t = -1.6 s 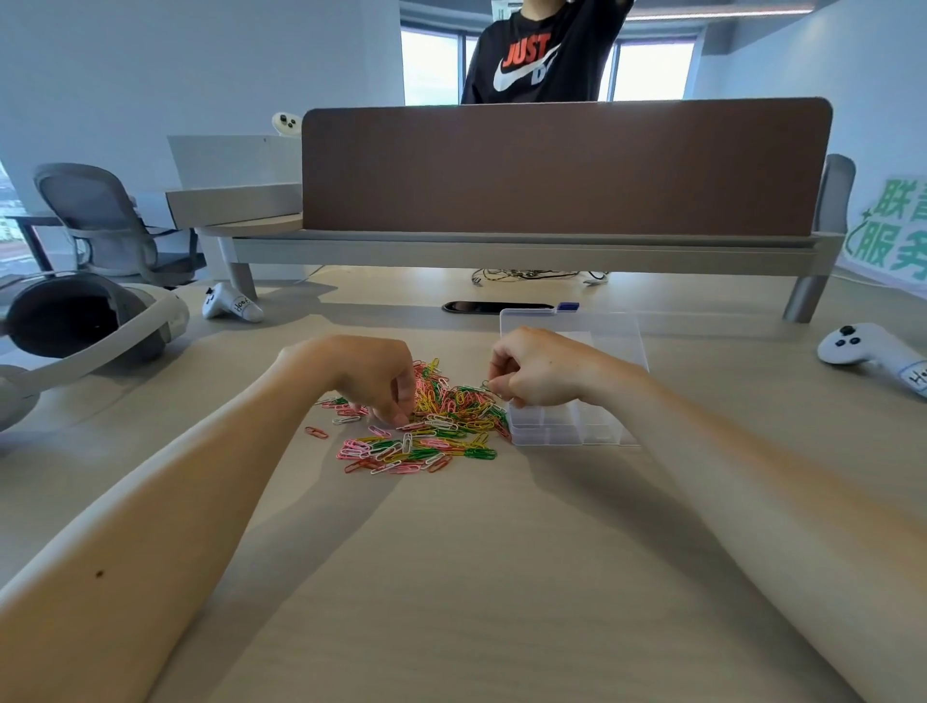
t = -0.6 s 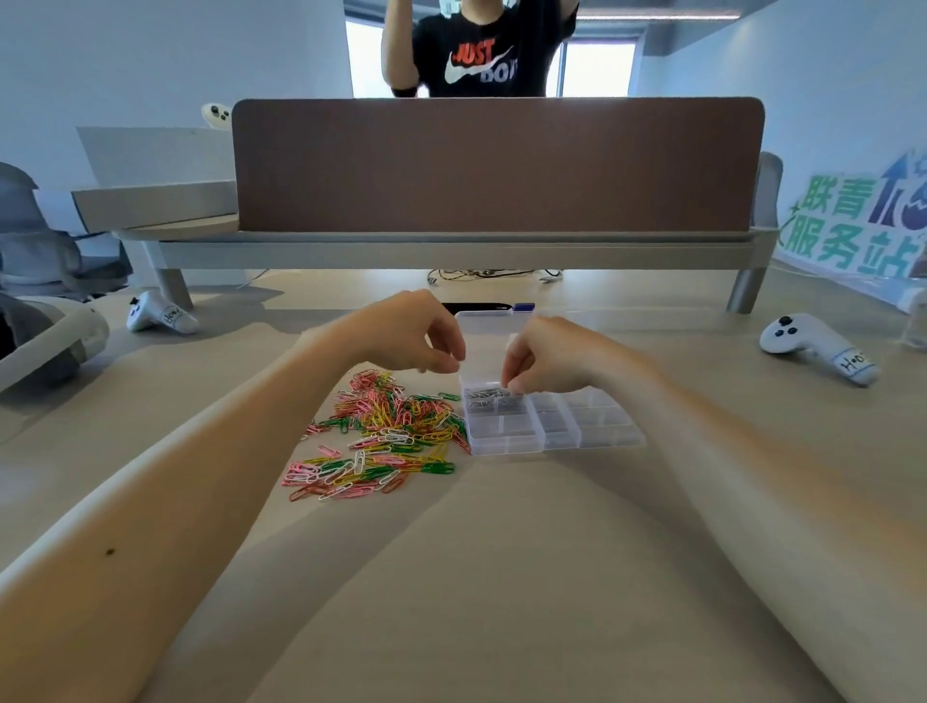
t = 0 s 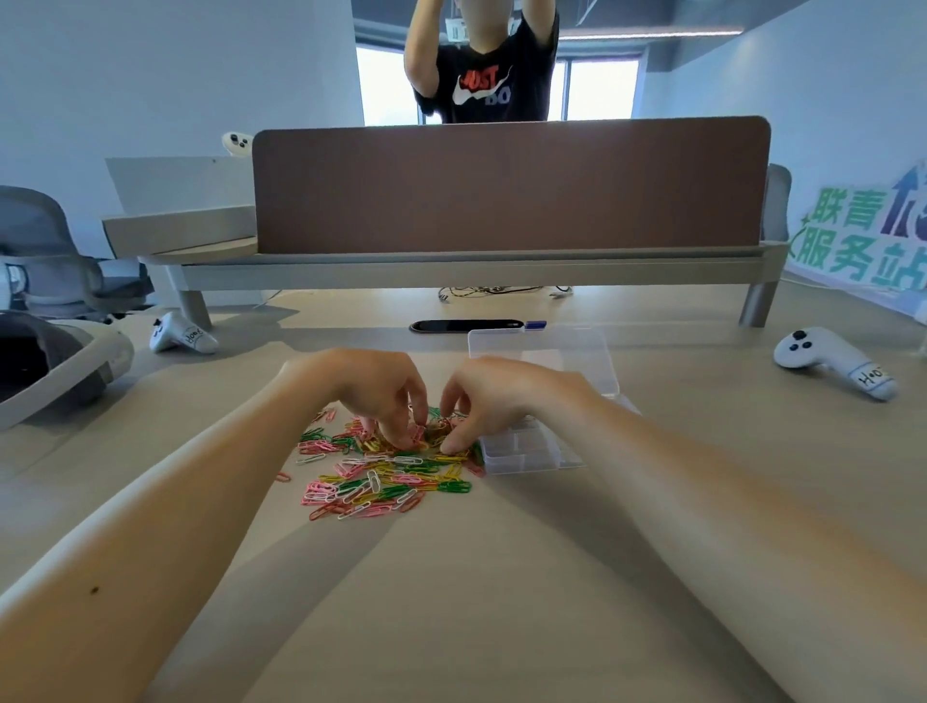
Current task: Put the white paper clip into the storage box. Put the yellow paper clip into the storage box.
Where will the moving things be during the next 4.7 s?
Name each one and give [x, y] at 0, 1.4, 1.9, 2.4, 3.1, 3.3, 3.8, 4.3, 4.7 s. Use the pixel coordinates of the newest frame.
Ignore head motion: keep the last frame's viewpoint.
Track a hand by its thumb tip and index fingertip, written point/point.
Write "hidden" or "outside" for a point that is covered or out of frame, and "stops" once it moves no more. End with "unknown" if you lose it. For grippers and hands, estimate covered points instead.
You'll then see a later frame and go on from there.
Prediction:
left hand: [408, 443]/[426, 423] [471, 380]/[472, 376] [389, 430]/[384, 400] [368, 390]/[382, 388] [321, 409]/[324, 410] [321, 399]/[324, 401] [327, 394]/[327, 401] [320, 396]/[325, 392] [331, 431]/[332, 423]
right hand: [436, 447]/[438, 414] [498, 386]/[499, 393] [471, 408]/[471, 396] [425, 435]/[427, 432] [390, 380]/[384, 375] [386, 382]/[378, 382] [377, 399]/[378, 396] [348, 410]/[349, 402] [344, 421]/[353, 409]

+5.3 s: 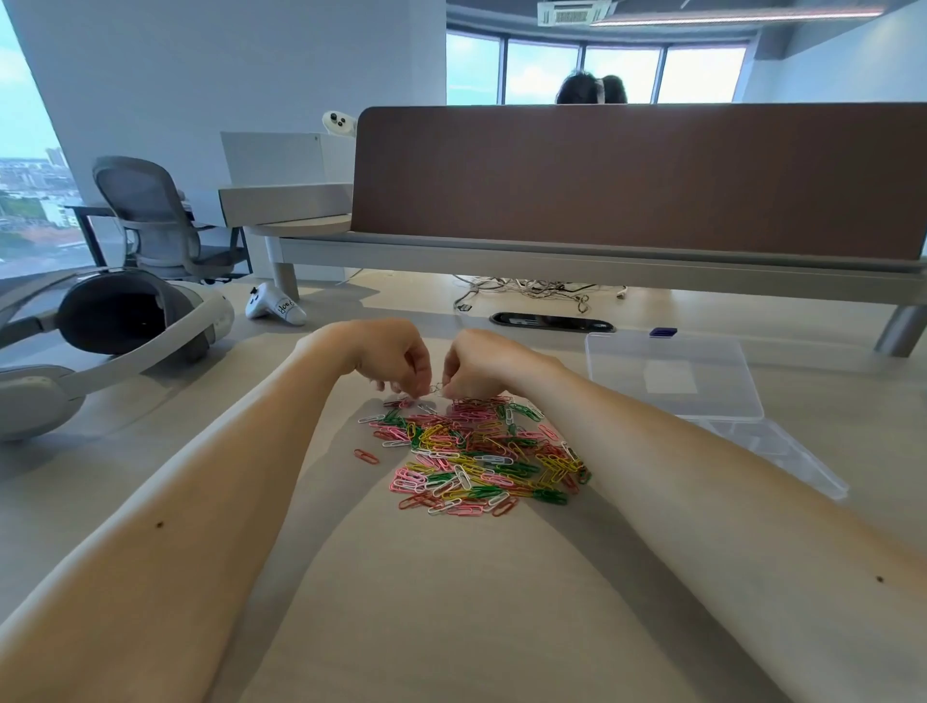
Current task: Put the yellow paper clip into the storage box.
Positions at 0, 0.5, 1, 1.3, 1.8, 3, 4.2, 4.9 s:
white paper clip: [437, 387] [469, 382] [607, 360] [636, 401] hidden hidden hidden hidden
white paper clip: hidden [434, 408] [538, 370] [620, 411] [624, 411] hidden hidden hidden
left hand: [406, 383]/[422, 391] [421, 406]/[432, 407] [531, 367]/[535, 365] [614, 406]/[623, 404] [611, 404]/[625, 403] [491, 432]/[493, 421] [496, 449]/[496, 425] [470, 423]/[462, 420]
right hand: [448, 387]/[444, 386] [478, 384]/[485, 391] [611, 362]/[619, 372] [645, 405]/[645, 405] [643, 415]/[631, 414] [510, 426]/[520, 431] [547, 424]/[544, 413] [506, 434]/[510, 427]

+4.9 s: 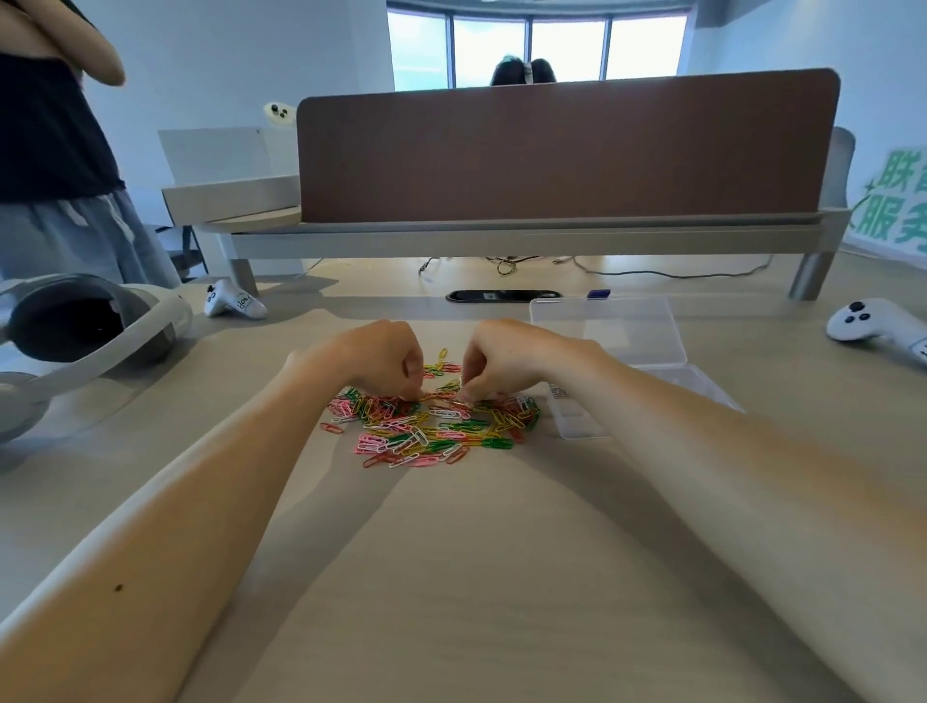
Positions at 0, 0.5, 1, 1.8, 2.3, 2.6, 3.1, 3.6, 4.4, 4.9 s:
left hand: [425, 389]/[419, 388] [446, 388]/[451, 384] [464, 370]/[462, 370] [440, 414]/[443, 395] [442, 399]/[447, 394] [488, 388]/[486, 389] [455, 400]/[457, 402] [447, 435]/[457, 427] [433, 431]/[436, 432] [441, 432]/[445, 422]
right hand: [457, 395]/[462, 390] [457, 391]/[459, 393] [529, 350]/[533, 359] [487, 410]/[480, 385] [482, 393]/[478, 391] [492, 388]/[487, 387] [481, 398]/[475, 386] [470, 430]/[472, 429] [481, 423]/[487, 421] [470, 419]/[463, 414]

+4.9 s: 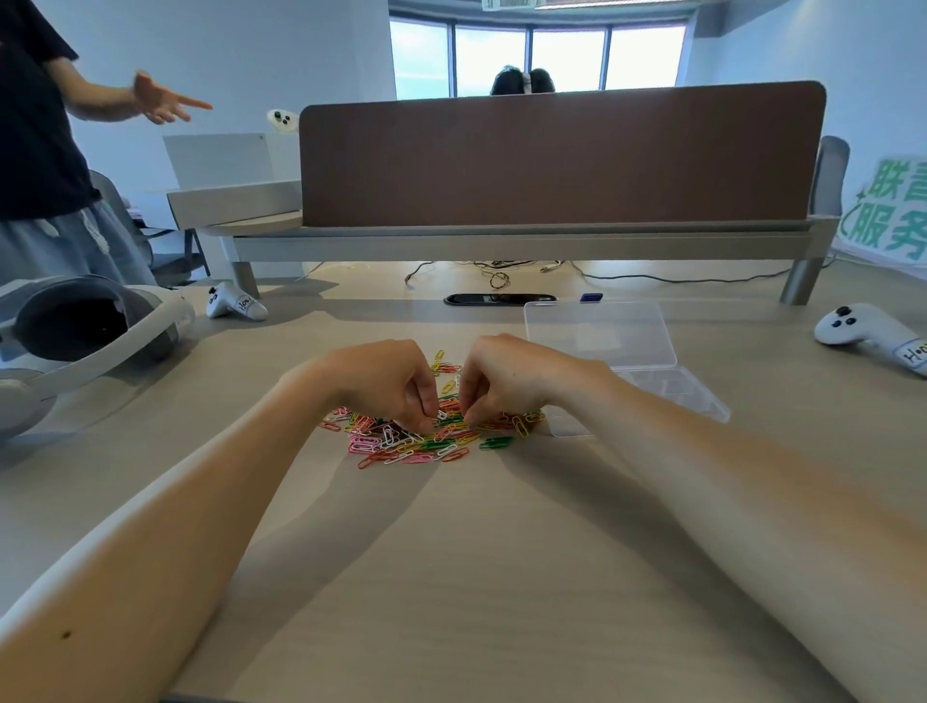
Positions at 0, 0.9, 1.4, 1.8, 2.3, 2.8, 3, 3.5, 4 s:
yellow paper clip: hidden hidden hidden [470, 370] [559, 377] [573, 394] hidden hidden hidden
left hand: [436, 430]/[440, 420] [433, 413]/[424, 416] [436, 397]/[438, 402] [462, 376]/[464, 379] [547, 374]/[550, 372] [573, 382]/[578, 375] [565, 374]/[578, 370] [566, 382]/[573, 371] [552, 393]/[558, 389]
right hand: [465, 418]/[458, 413] [474, 402]/[476, 405] [477, 386]/[477, 390] [505, 370]/[506, 372] [576, 380]/[573, 376] [596, 384]/[586, 375] [602, 383]/[589, 373] [579, 388]/[577, 379] [583, 404]/[586, 389]

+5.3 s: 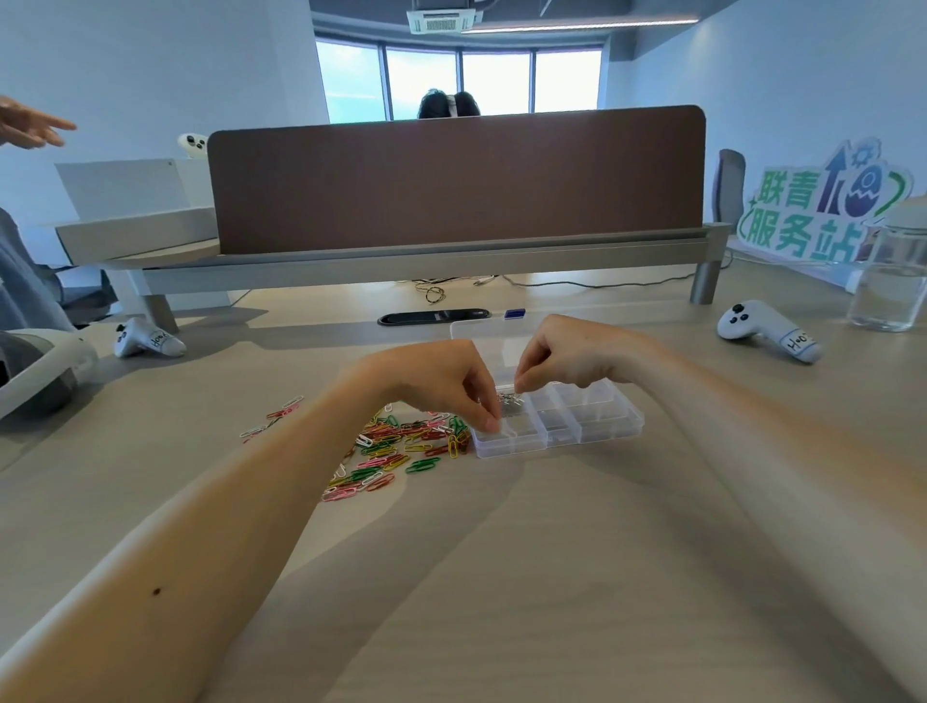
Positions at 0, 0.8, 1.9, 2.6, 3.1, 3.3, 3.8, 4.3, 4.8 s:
yellow paper clip: hidden hidden hidden hidden hidden hidden [393, 411] [438, 401] [478, 401]
yellow paper clip: hidden hidden hidden hidden hidden hidden [407, 414] [460, 392] [488, 408]
left hand: [500, 421]/[503, 421] [388, 423]/[387, 422] [387, 419]/[387, 419] [375, 410]/[389, 406] [381, 408]/[395, 403] [375, 410]/[389, 405] [381, 409]/[397, 404] [427, 395]/[435, 385] [471, 394]/[472, 385]
right hand: [513, 385]/[513, 391] [456, 423]/[465, 422] [414, 444]/[416, 444] [417, 433]/[408, 431] [420, 419]/[410, 421] [417, 434]/[406, 428] [411, 409]/[404, 411] [468, 394]/[466, 388] [492, 404]/[481, 398]

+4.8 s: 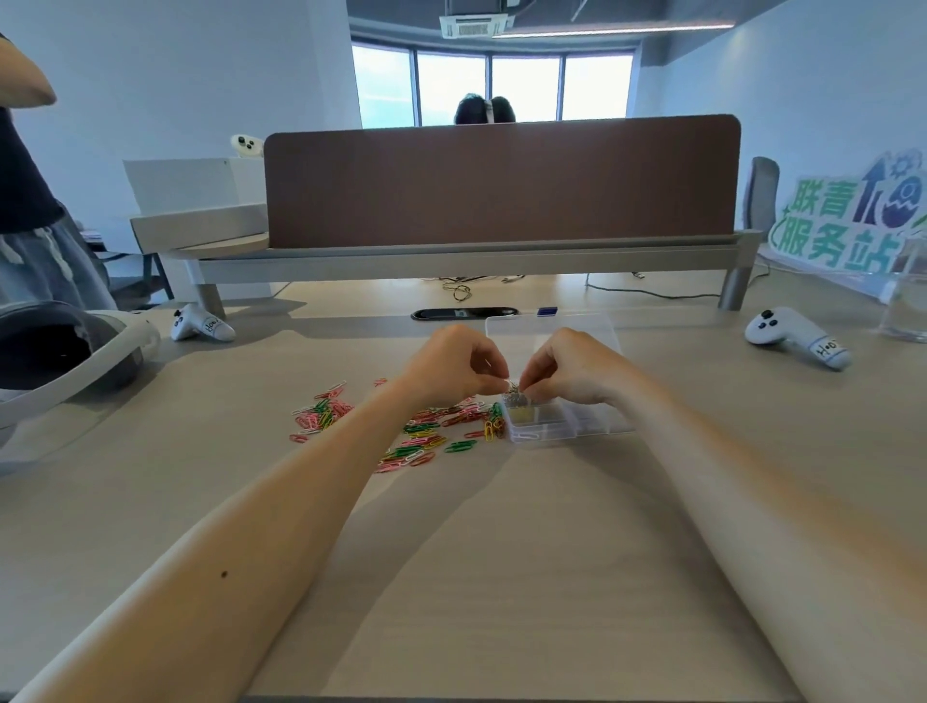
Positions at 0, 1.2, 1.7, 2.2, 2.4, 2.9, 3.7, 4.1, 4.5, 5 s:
yellow paper clip: hidden hidden hidden [448, 410] [466, 384] [478, 367] [508, 407] hidden hidden hidden
yellow paper clip: hidden hidden hidden hidden hidden [434, 407] [496, 405] hidden hidden hidden
left hand: [506, 383]/[507, 375] [418, 427]/[425, 422] [420, 426]/[420, 424] [414, 431]/[414, 429] [416, 423]/[416, 423] [422, 404]/[435, 400] [489, 395]/[502, 390] [444, 398]/[453, 394] [473, 424]/[474, 416] [464, 428]/[457, 425]
right hand: [526, 394]/[515, 388] [446, 419]/[438, 418] [437, 440]/[439, 437] [452, 413]/[452, 411] [470, 391]/[471, 391] [484, 378]/[483, 379] [513, 400]/[505, 402] [472, 409]/[473, 406] [495, 414]/[488, 415] [481, 430]/[478, 426]

